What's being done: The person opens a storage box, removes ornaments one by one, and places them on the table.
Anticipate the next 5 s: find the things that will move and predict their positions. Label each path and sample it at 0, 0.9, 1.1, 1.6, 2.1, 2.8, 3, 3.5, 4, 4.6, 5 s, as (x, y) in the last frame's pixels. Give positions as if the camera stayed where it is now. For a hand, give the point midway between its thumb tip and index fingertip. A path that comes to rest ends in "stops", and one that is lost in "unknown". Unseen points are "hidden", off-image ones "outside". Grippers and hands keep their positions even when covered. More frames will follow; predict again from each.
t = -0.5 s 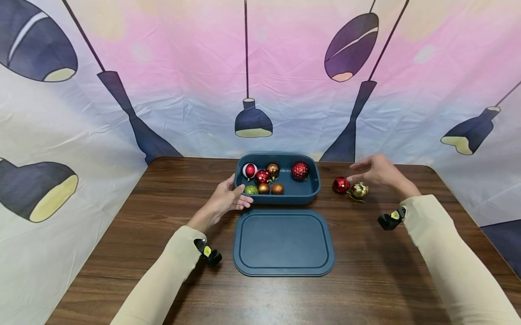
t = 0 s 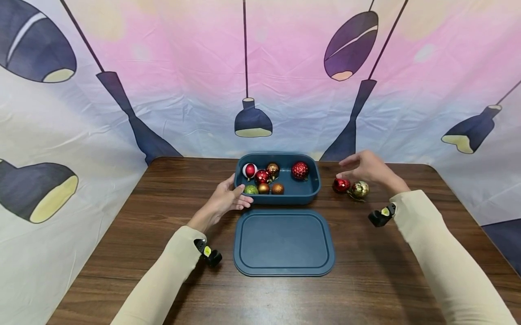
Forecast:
large red patterned ornament: (300, 171) (300, 171) (300, 171) (300, 171) (300, 171) (297, 171) (296, 171) (291, 172) (285, 175) stops
right hand: (331, 171) (312, 169) (309, 168) (304, 167) (301, 165) (297, 167) (296, 168) (291, 171) (282, 173) stops

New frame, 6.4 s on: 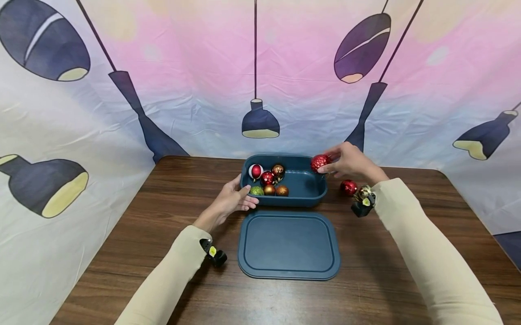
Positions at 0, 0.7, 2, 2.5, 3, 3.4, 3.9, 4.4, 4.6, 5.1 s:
large red patterned ornament: (320, 163) (355, 166) (386, 190) (387, 196) stops
right hand: (314, 162) (350, 166) (384, 189) (385, 195) (384, 196) (387, 195) (391, 188) (374, 176) (364, 172) (337, 170)

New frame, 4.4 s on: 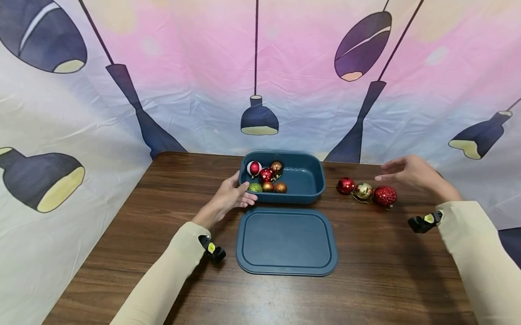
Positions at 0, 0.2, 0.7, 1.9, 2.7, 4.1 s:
small orange ornament: (280, 188) (280, 188) (280, 188) (280, 188) (280, 188) (292, 178)
right hand: (372, 174) (362, 170) (335, 168) (287, 181) (277, 188) (286, 178)

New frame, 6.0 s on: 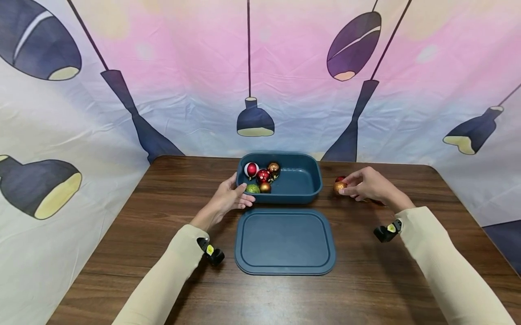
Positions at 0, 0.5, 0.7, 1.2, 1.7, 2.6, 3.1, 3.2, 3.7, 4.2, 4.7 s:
small orange ornament: (340, 188) (344, 196) (345, 200) stops
right hand: (335, 189) (341, 198) (342, 201) (342, 203) (345, 195) (313, 174) (294, 173) (291, 174) (278, 178) (268, 184) (262, 187)

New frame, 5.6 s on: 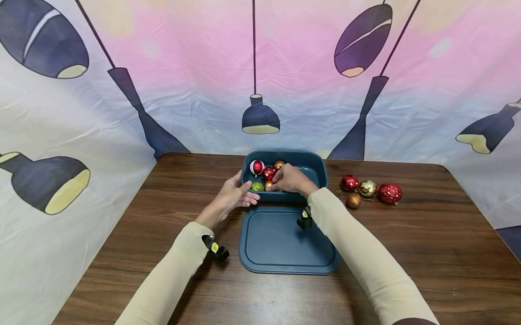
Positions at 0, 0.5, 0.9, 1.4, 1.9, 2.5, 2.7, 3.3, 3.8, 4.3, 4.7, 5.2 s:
small golden-orange ornament: (269, 185) (271, 186) (275, 182) (290, 172) (317, 165) (349, 174) (355, 178) (367, 190) (373, 198) (372, 206) stops
right hand: (263, 188) (265, 187) (270, 182) (284, 173) (313, 165) (343, 174) (351, 178) (363, 190) (369, 200) (369, 207) stops

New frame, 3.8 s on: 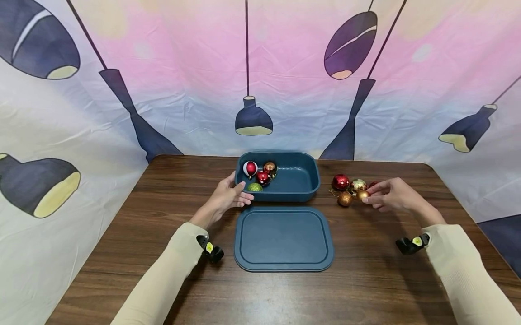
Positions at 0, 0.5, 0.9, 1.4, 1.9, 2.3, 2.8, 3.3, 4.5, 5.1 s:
right hand: (359, 198) (360, 204) (359, 206) (360, 204) (355, 186) (334, 175) (303, 173) (276, 180) (252, 188) (251, 188)

